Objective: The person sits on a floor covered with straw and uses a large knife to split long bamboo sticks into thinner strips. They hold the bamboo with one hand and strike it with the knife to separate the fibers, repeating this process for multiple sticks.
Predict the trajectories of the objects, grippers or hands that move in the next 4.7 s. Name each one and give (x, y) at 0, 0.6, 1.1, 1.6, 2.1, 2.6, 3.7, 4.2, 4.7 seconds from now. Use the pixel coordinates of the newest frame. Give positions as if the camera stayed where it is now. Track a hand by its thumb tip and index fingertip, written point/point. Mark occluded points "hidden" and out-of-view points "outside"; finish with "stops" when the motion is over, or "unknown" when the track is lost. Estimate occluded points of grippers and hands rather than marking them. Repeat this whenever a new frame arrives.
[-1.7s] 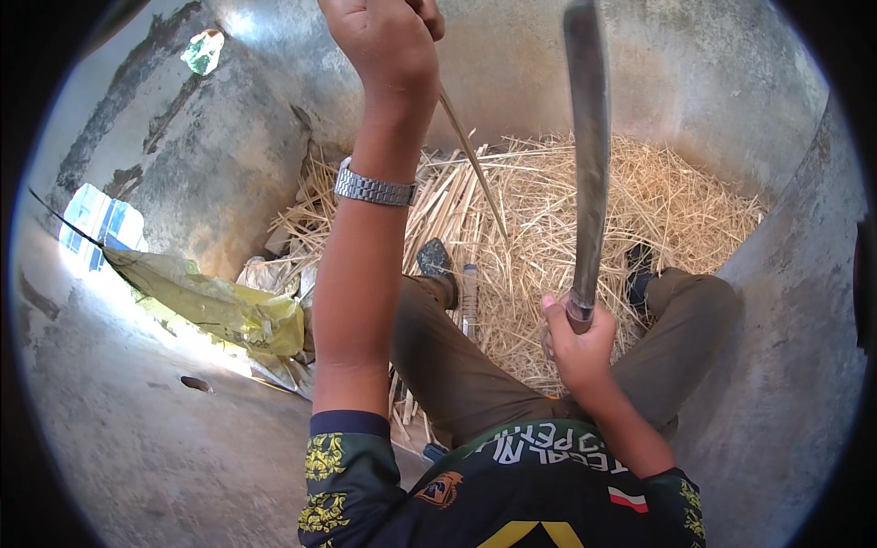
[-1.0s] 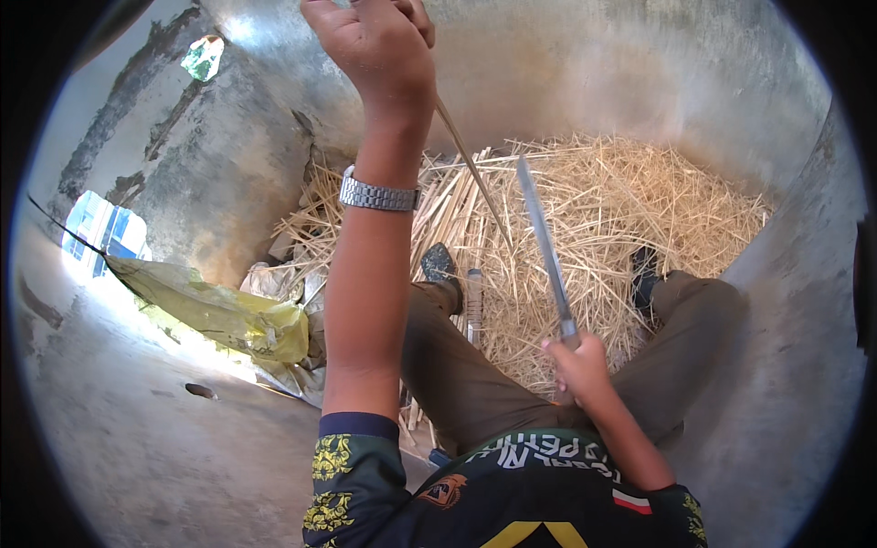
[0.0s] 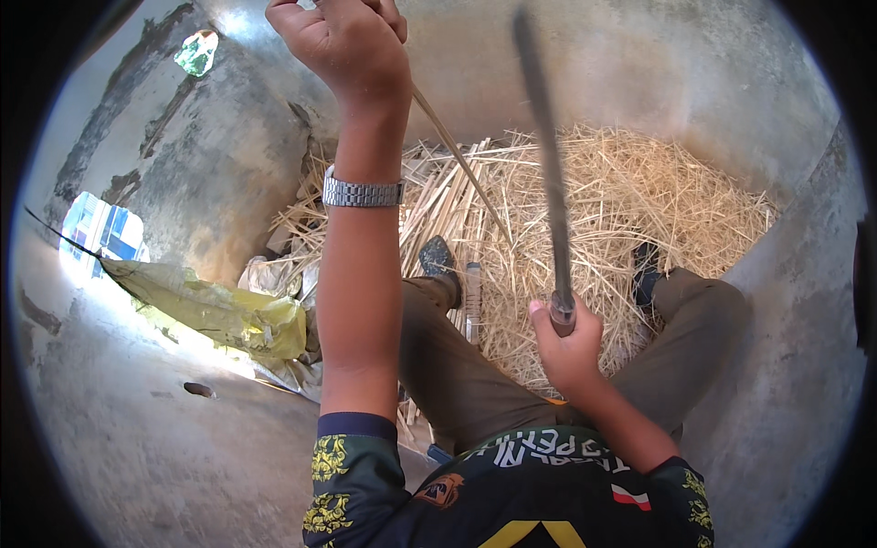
large knife with curved wooden handle: (555, 199) (502, 236) (500, 228) (504, 235) (506, 225) (536, 245) (492, 218) (520, 265) (527, 290)
long thin bamboo strip: (444, 133) (438, 137) (451, 137) (458, 137) (465, 132) (469, 133) (457, 138) (478, 135) (481, 135)
right hand: (534, 311)/(538, 317) (521, 301)/(531, 310) (509, 288)/(515, 296) (513, 288)/(515, 297) (517, 274)/(520, 279) (532, 285)/(531, 291) (507, 276)/(508, 282) (525, 310)/(525, 318) (521, 320)/(525, 327)

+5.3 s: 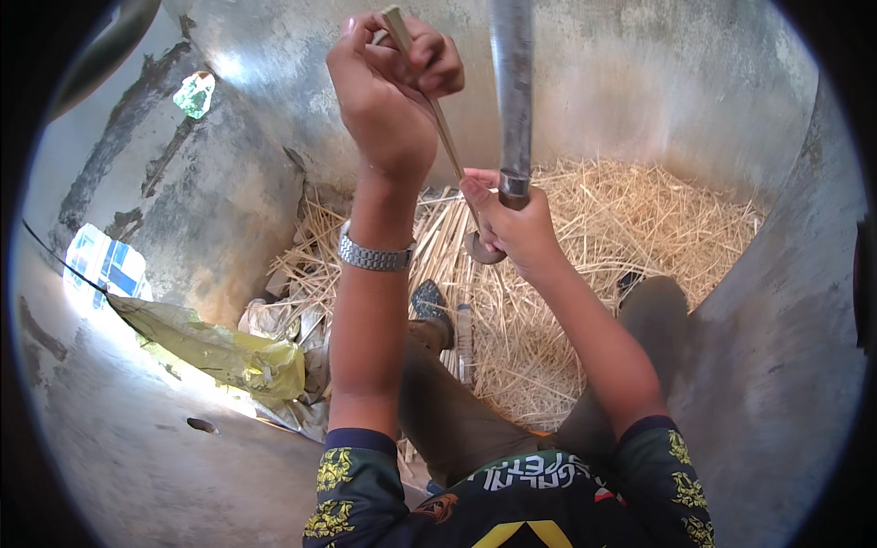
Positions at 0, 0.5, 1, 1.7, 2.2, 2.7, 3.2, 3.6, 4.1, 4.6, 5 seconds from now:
large knife with curved wooden handle: (515, 116) (513, 99) (514, 103) (526, 113) (521, 111) (521, 112) (533, 114) (531, 118) (539, 121) (535, 123) (533, 124)
long thin bamboo strip: (449, 144) (471, 136) (458, 129) (489, 140) (481, 135) (480, 141) (500, 128) (503, 131) (514, 124) (513, 129) (513, 135)
left hand: (351, 21)/(417, 38) (412, 14)/(433, 17) (393, 30)/(411, 38) (490, 21)/(487, 12) (458, 31)/(450, 22) (410, 99)/(410, 102) (427, 245)/(431, 250) (333, 277)/(395, 287) outside outside outside
right hand: (466, 184)/(466, 181) (489, 178)/(481, 196) (490, 177)/(484, 196) (502, 180)/(488, 201) (496, 184)/(485, 204) (495, 187)/(484, 206) (503, 177)/(490, 198) stops

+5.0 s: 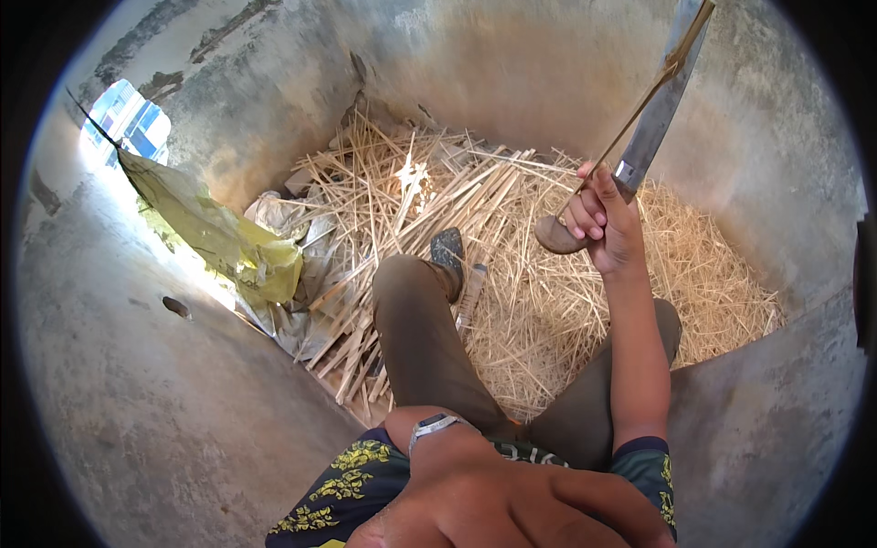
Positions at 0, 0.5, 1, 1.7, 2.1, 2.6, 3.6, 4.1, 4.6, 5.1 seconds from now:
large knife with curved wooden handle: (650, 126) (647, 126) (641, 123) (602, 110) (603, 116) (598, 117) (589, 121) (583, 121) (536, 124) (523, 120)
long thin bamboo strip: (626, 126) (626, 123) (612, 123) (555, 122) (556, 122) (535, 120) (541, 125) (529, 126) (478, 162) (462, 181)
left hand: outside outside (348, 371)/(499, 209) outside (548, 28)/(558, 8) outside (538, 62)/(529, 48) (496, 40)/(490, 33) (390, 32)/(447, 54) (360, 76)/(409, 97)
right hand: (607, 166)/(579, 176) (608, 165)/(577, 176) (601, 160)/(568, 171) (556, 171)/(541, 184) (558, 172)/(541, 185) (553, 175)/(535, 189) (548, 175)/(534, 189) (541, 181)/(528, 189) (505, 201)/(498, 213) (495, 210)/(485, 221)

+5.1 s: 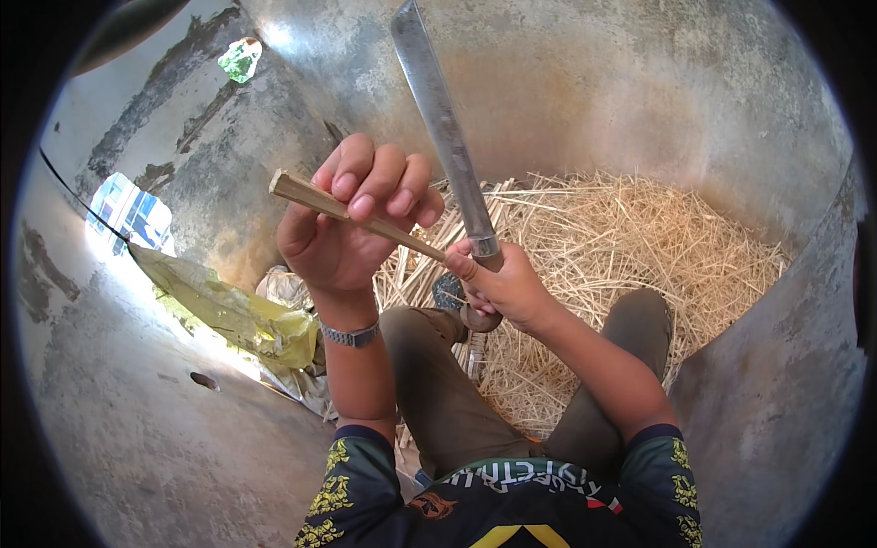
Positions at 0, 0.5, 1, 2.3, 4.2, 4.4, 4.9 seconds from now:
large knife with curved wooden handle: (459, 167) (464, 167) (468, 169) (475, 252) (530, 313) (496, 264) (489, 257)
long thin bamboo strip: (404, 240) (411, 239) (407, 232) (417, 239) (455, 204) (443, 201) (449, 195)
left hand: (292, 193)/(330, 196) (347, 153)/(371, 161) (224, 220)/(311, 139) (293, 80)/(301, 68) (324, 39)/(336, 32) (310, 48)/(331, 39) (323, 46)/(325, 65)
right hand: (450, 254)/(451, 264) (453, 253)/(453, 262) (453, 253)/(453, 261) (490, 318)/(498, 337) (530, 352)/(532, 359) (505, 327)/(510, 340) (498, 331)/(503, 343)

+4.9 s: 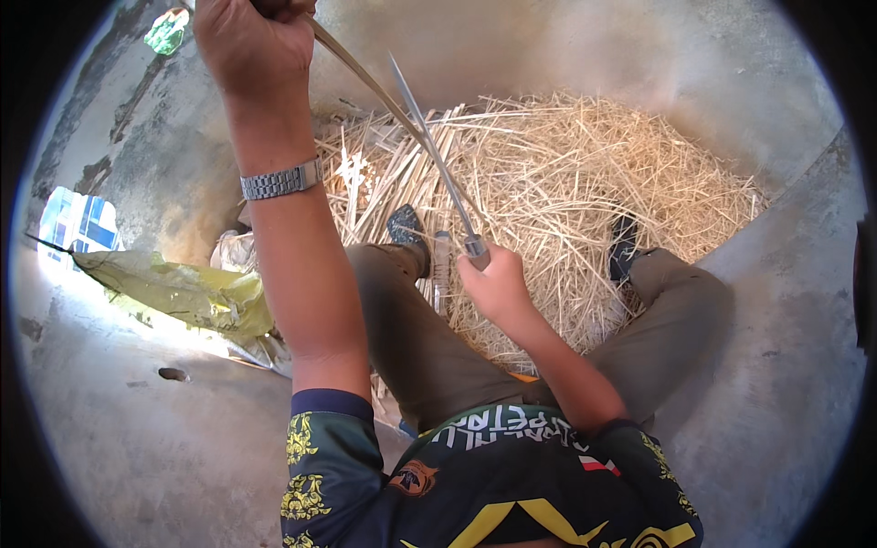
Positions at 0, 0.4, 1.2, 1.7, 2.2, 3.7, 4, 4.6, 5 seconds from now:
large knife with curved wooden handle: (447, 181) (482, 243) (500, 248) (458, 151) (487, 201) (478, 211) (461, 194) (499, 266) (509, 265)
long thin bamboo strip: (393, 107) (418, 108) (391, 85) (390, 115) (408, 162) (418, 137) (407, 145) (418, 148) (354, 144)
left hand: outside outside outside outside outside outside outside outside (183, 77)/(190, 68)
right hand: (464, 261)/(471, 273) (478, 279)/(485, 292) (491, 274)/(494, 283) (453, 257)/(460, 276) (486, 280)/(494, 299) (476, 290)/(485, 303) (464, 289)/(469, 302) (491, 301)/(492, 305) (493, 298)/(497, 301)

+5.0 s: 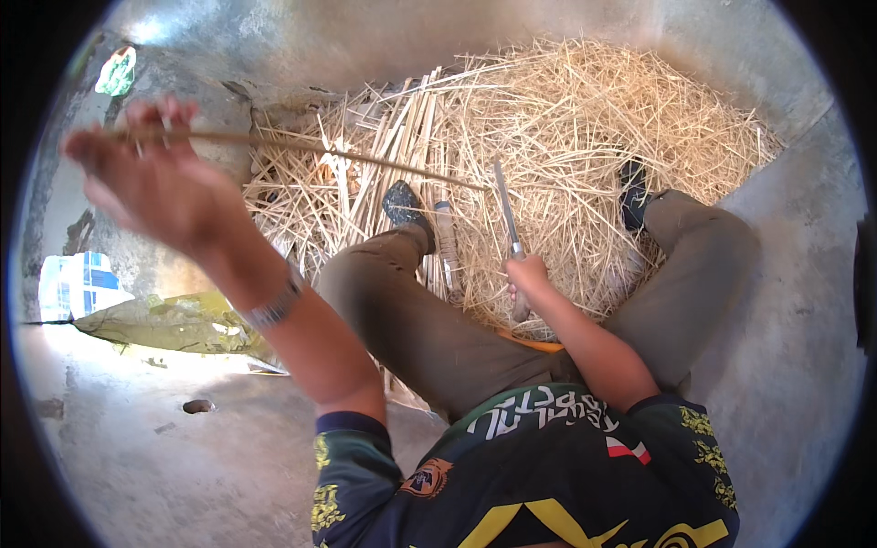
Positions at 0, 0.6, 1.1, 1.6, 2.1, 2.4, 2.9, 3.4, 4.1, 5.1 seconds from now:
large knife with curved wooden handle: (511, 230) (457, 185) (498, 176) (514, 144) (516, 147) (501, 200) (513, 191) (523, 172) (494, 153) (505, 154)
long thin bamboo strip: (302, 148) (297, 168) (356, 96) (377, 87) (380, 78) (363, 76) (334, 82) (337, 77) (335, 84) (350, 98)
left hand: (87, 152)/(100, 133) (103, 247)/(167, 199) (177, 24)/(217, 42) outside outside outside/(260, 5) (180, 16)/(241, 29) (189, 1)/(246, 25) (177, 18)/(235, 34) (189, 10)/(249, 29)
right hand: (501, 269)/(506, 270) (483, 243)/(490, 253) (499, 243)/(506, 253) (509, 219)/(517, 233) (505, 221)/(508, 231) (508, 239)/(512, 249) (511, 230)/(515, 238) (518, 222)/(521, 228) (498, 231)/(505, 243) (510, 216)/(515, 231)

